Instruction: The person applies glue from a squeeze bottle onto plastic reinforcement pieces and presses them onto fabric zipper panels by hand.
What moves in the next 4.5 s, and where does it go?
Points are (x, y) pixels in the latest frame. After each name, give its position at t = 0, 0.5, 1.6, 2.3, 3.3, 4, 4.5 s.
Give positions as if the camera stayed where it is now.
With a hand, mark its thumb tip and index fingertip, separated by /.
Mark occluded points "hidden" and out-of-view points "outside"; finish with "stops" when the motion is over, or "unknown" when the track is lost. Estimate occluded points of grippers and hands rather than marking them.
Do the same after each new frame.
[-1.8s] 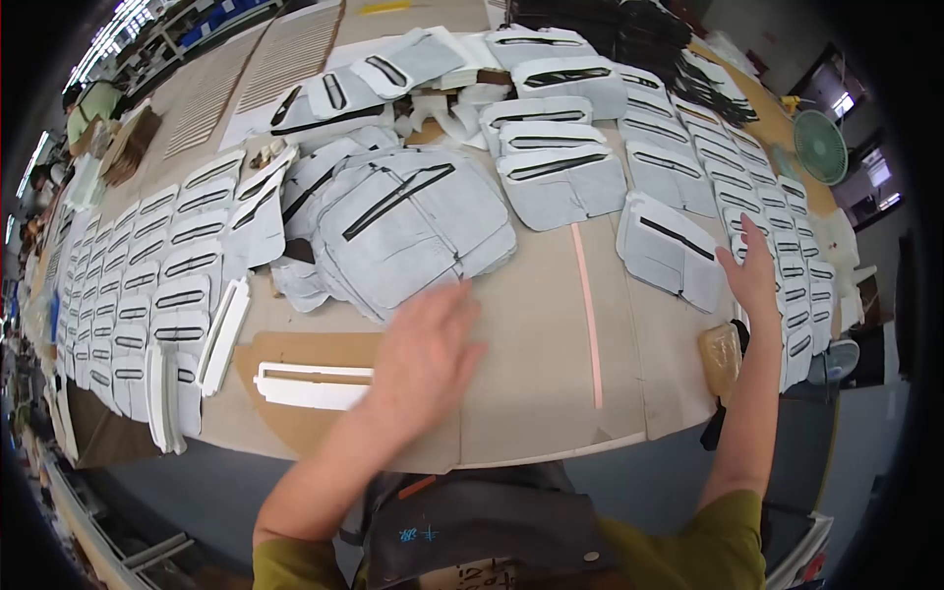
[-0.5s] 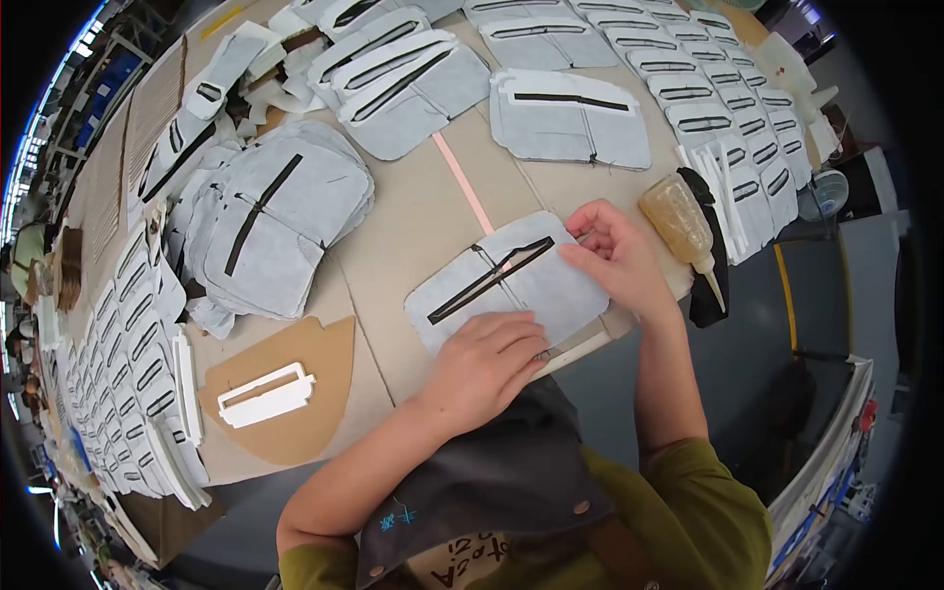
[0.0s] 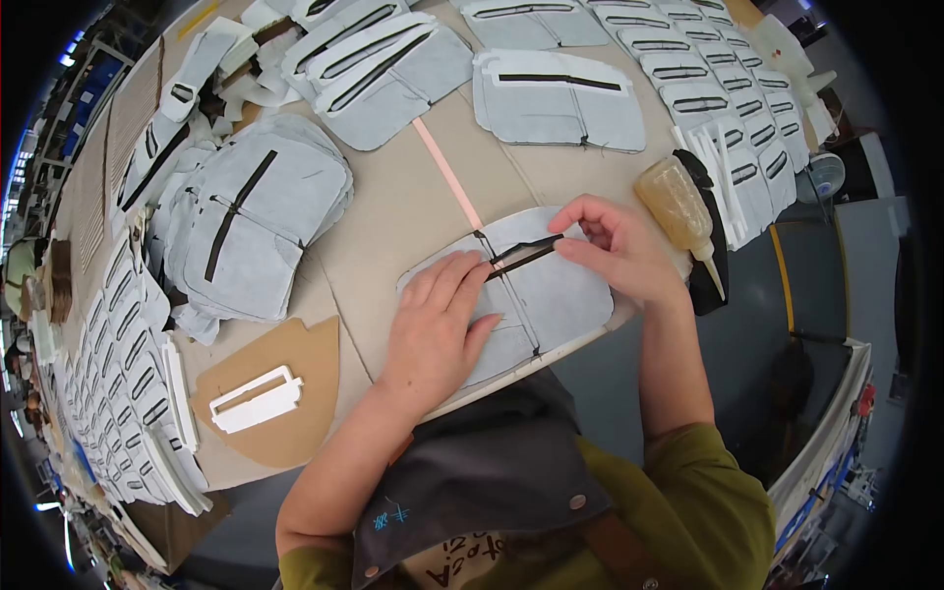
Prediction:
left hand: (489, 318)/(486, 269) (492, 315)/(490, 266) (506, 295)/(513, 252) (488, 307)/(491, 263) (491, 336)/(477, 273) (501, 305)/(499, 260) (497, 306)/(493, 263)
right hand: (558, 248)/(557, 235) (545, 222)/(548, 205) (549, 260)/(539, 251) (525, 254)/(524, 248) (516, 274)/(506, 253) (513, 262)/(515, 254) (527, 286)/(510, 249)

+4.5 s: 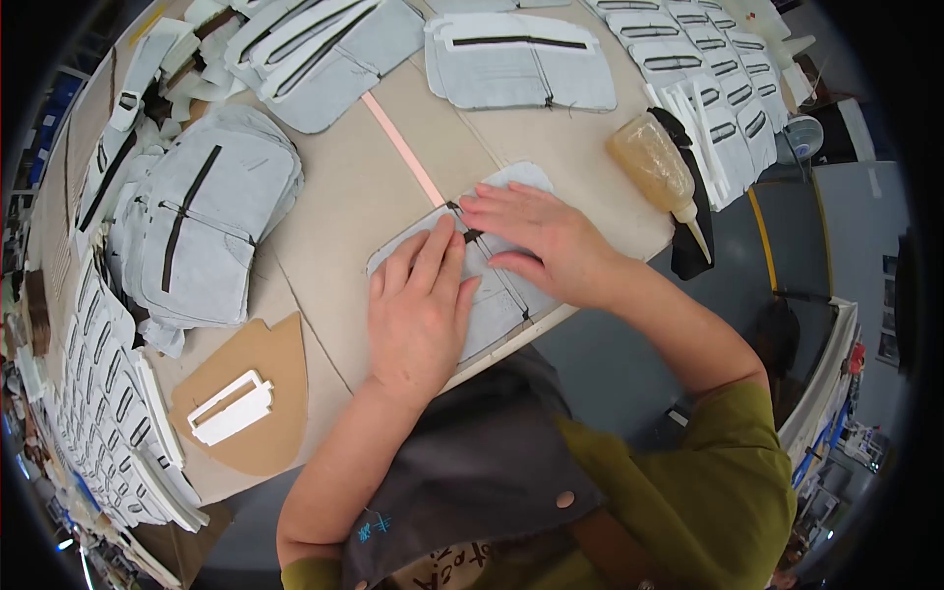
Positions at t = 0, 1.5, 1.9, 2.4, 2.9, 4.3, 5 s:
grey fabric zipper panel: (484, 265) (396, 302) stops
amber glue squeeze bottle: (653, 168) (650, 168) (678, 27) (115, 350) (93, 388) (127, 384) (141, 376)
left hand: (466, 286)/(456, 240) (330, 425)/(322, 421) (234, 463)/(225, 458) (229, 458)/(211, 449) (231, 457)/(211, 447) (234, 453)/(212, 442) (232, 451)/(214, 440)
right hand: (497, 261)/(473, 222) (664, 172)/(658, 142) (699, 35)/outside (107, 372)/(111, 327) (97, 413)/(95, 376) (130, 418)/(125, 384) (144, 413)/(138, 380)

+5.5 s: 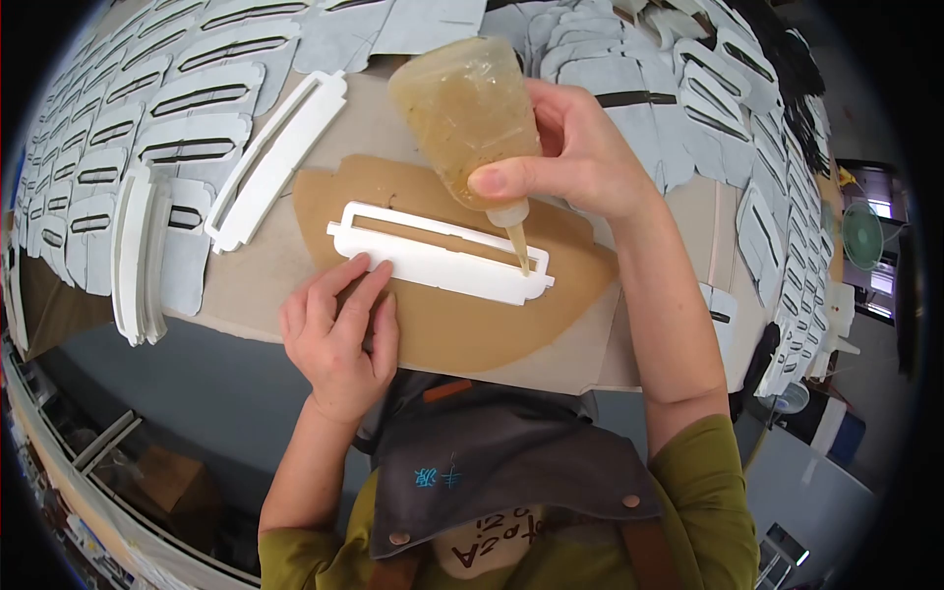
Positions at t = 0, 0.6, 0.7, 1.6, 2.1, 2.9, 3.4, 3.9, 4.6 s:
amber glue squeeze bottle: (472, 130) (825, 118) (766, 86) (399, 117) (369, 38) (397, 53) (487, 77) (631, 124) (688, 235)
left hand: (377, 302)/(383, 269) (358, 307)/(360, 275) (350, 301)/(349, 274) (345, 293)/(343, 268) (345, 288)/(344, 266) (344, 288)/(347, 262) (349, 286)/(352, 261) (350, 285)/(359, 261) (354, 284)/(364, 261)
right hand: (479, 193)/(457, 120) (851, 166)/(803, 68) (800, 122)/(722, 27) (343, 207)/(364, 62) (311, 88)/(346, 44) (345, 101)/(376, 57) (437, 129)/(457, 69) (576, 167)/(585, 118) (732, 226)/(697, 201)

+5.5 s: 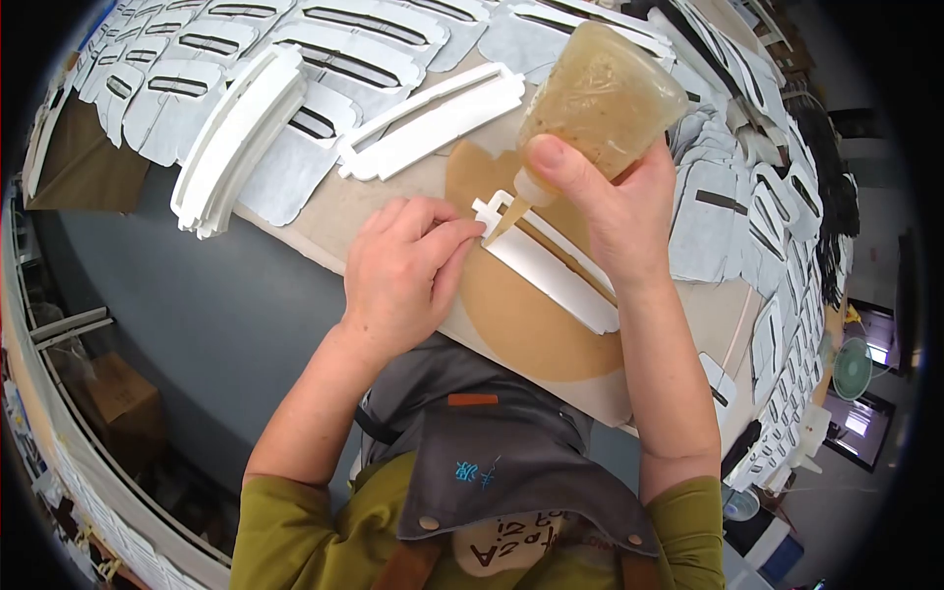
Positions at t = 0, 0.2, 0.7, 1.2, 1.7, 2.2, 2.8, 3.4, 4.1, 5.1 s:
amber glue squeeze bottle: (597, 114) (592, 117) (598, 133) (624, 173) (649, 210) (837, 404) (747, 431) stops
white slotted reinforcement piece: (550, 265) (550, 265) (550, 265) (550, 265) (550, 265) (550, 265) (550, 265) (550, 265) (586, 247) (729, 391)
left hand: (459, 242)/(473, 229) (458, 242)/(473, 230) (458, 241)/(475, 229) (465, 240)/(481, 230) (467, 240)/(483, 230) (503, 291)/(519, 272) (593, 328)/(603, 323) (598, 318)/(609, 323) (597, 266)/(608, 265) (790, 394)/(794, 389)
right hand: (536, 143)/(561, 101) (533, 149)/(565, 103) (551, 163)/(575, 112) (592, 210)/(604, 148) (627, 255)/(636, 183) (838, 408)/(832, 375) (738, 435)/(754, 430) (702, 431)/(715, 402) (591, 380)/(611, 343) (791, 446)/(826, 429)

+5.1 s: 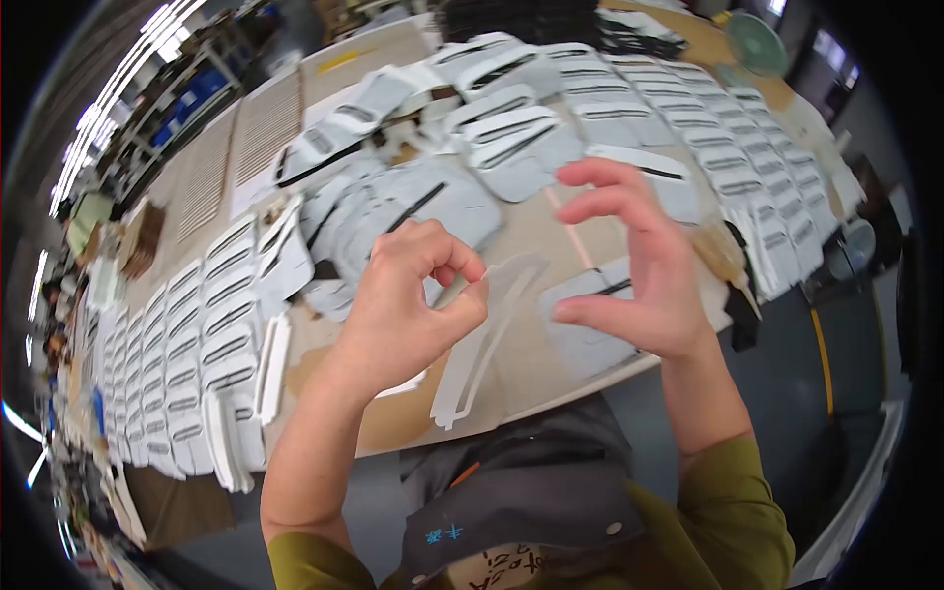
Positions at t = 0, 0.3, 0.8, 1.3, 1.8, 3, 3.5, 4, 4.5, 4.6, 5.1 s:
white slotted reinforcement piece: (484, 336) (547, 341) (634, 286) (625, 297) (622, 293) (601, 300) stops
left hand: (469, 292)/(458, 289) (576, 304)/(572, 296) (541, 304)/(527, 267) (569, 298)/(558, 296) (560, 297)/(551, 296) (544, 292)/(536, 299) stops
right hand: (549, 308)/(562, 232) (605, 309)/(612, 287) (686, 264)/(688, 260) (672, 267)/(667, 263) (669, 262)/(654, 252) (639, 268)/(644, 264) stops

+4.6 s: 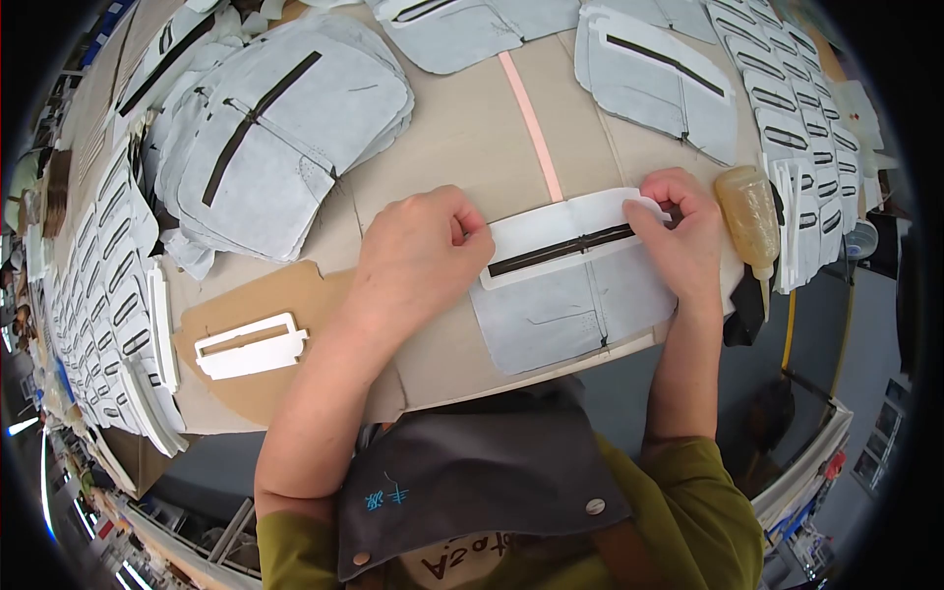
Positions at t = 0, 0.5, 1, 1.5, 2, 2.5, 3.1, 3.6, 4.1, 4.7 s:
white slotted reinforcement piece: (575, 236) (573, 236) (574, 236) (572, 236) (571, 237) (590, 221) stops
left hand: (474, 235)/(461, 241) (472, 232)/(458, 234) (464, 267)/(482, 246) (461, 270)/(486, 244) (441, 268)/(475, 243) (569, 257)/(603, 231) (582, 248)/(608, 222) (594, 251)/(624, 207) stops
right hand: (633, 207)/(642, 203) (634, 206)/(642, 204) (633, 207)/(642, 205) (633, 206)/(641, 204) (630, 205)/(640, 204) (632, 208)/(641, 207) (651, 208)/(664, 173) (656, 207)/(659, 181) (657, 201)/(658, 182) (651, 212)/(655, 186)

